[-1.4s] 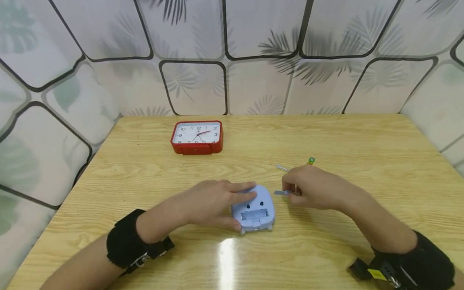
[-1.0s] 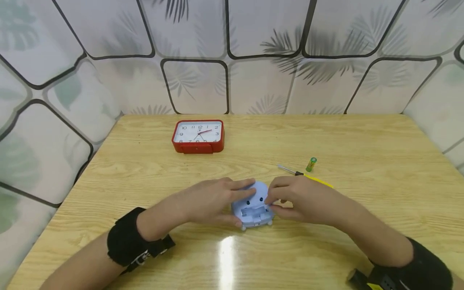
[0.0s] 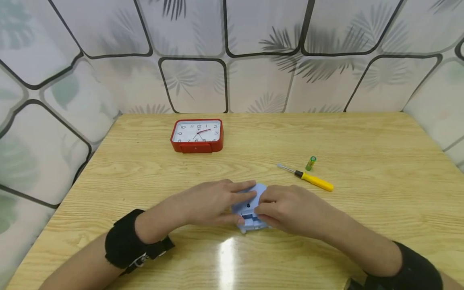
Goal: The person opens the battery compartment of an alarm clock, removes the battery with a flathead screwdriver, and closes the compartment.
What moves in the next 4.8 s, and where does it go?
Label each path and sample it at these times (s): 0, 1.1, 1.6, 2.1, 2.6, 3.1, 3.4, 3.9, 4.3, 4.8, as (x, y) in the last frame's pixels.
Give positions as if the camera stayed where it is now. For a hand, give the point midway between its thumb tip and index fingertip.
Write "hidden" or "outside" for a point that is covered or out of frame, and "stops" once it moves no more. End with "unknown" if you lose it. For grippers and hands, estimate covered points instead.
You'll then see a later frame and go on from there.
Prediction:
light blue alarm clock: (252, 208) (252, 207) (248, 205) (249, 204) (243, 207) (242, 194) (237, 185) (244, 190) (256, 198) (259, 206)
light blue battery cover: (252, 211) (252, 214) (250, 212) (250, 212) (242, 215) (247, 206) hidden hidden hidden hidden
left hand: (251, 208) (252, 207) (247, 202) (248, 205) (243, 199) (243, 187) (241, 180) (248, 185) (258, 195) (264, 200)
right hand: (261, 215) (263, 216) (261, 213) (259, 220) (258, 224) (259, 212) (256, 206) (262, 198) (262, 191) (262, 195)

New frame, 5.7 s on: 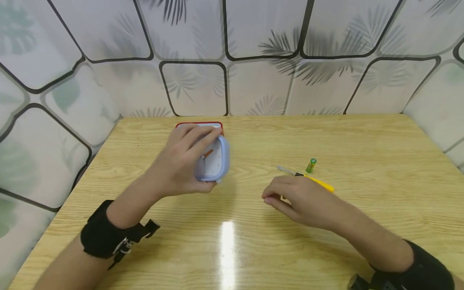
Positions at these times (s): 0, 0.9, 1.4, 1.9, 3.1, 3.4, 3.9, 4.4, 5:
light blue alarm clock: (212, 158) (163, 126) (149, 130) (148, 137) (147, 140) (146, 138) stops
red rectangular alarm clock: (199, 136) (199, 136) (199, 136) (199, 136) (199, 136) (199, 136) (199, 136) (198, 141) (201, 162)
left hand: (218, 156) (168, 126) (155, 129) (154, 136) (149, 141) (149, 138) (175, 138) (195, 155) (193, 175)
right hand: (266, 201) (303, 166) (310, 165) stops

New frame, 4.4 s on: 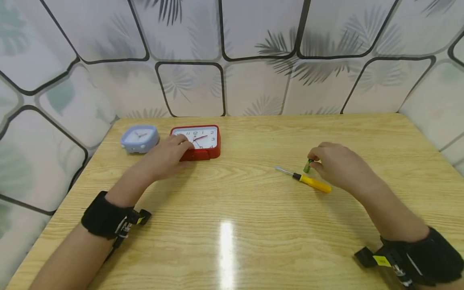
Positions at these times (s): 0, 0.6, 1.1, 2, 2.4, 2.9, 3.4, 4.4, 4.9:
red rectangular alarm clock: (195, 143) (199, 164) (212, 190) (215, 191) (214, 191) (225, 184) (228, 171) (236, 185) (244, 176)
left hand: (192, 157) (191, 177) (201, 204) (218, 192) (216, 188) (221, 178) (224, 173) (239, 200) (227, 172)
right hand: (309, 166) (310, 166) (310, 165) (308, 165) (308, 165) (308, 155) (289, 164) (259, 192) (265, 185)

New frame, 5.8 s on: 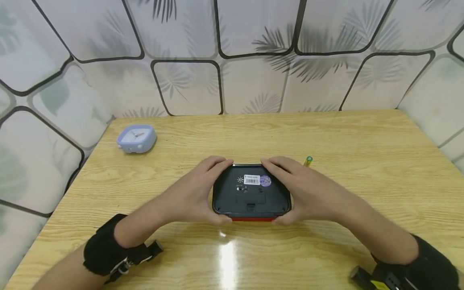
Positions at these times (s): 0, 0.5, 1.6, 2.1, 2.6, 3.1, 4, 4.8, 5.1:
red rectangular alarm clock: (252, 193) (252, 199) (252, 204) stops
black battery cover: (251, 199) (252, 206) (252, 210) (248, 210) stops
left hand: (232, 188) (234, 197) (235, 199) stops
right hand: (267, 190) (266, 196) (264, 200) (263, 201) (265, 202) (280, 210) (254, 208) (249, 215) (248, 216)

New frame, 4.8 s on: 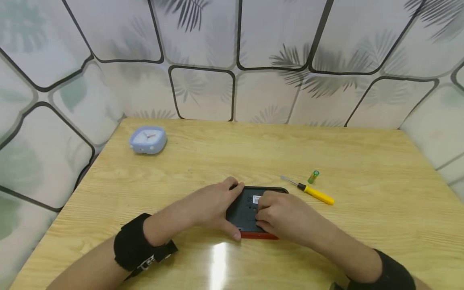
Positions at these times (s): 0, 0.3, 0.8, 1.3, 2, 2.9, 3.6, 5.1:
black battery cover: (253, 216) (253, 216) (253, 216) (254, 216) (254, 213) (288, 174) (298, 201) (307, 203)
right hand: (258, 222) (258, 223) (259, 222) (260, 221) (261, 218) (292, 182) (304, 202) (314, 192)

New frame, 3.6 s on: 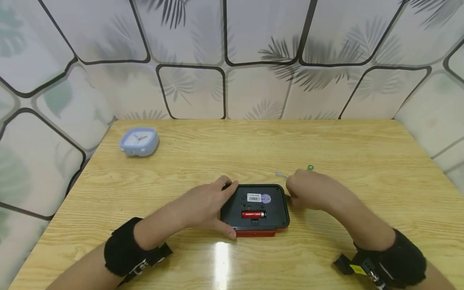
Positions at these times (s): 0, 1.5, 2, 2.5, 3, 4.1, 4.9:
yellow-handled flathead screwdriver: (286, 176) (301, 183) (293, 157) (286, 170) (285, 191) (289, 196) (286, 198)
left hand: (238, 208) (238, 207) (238, 208) (238, 207) (240, 221) (239, 228) (238, 227)
right hand: (297, 198) (307, 188) (296, 165) (291, 164) (285, 186) (288, 197) (283, 200)

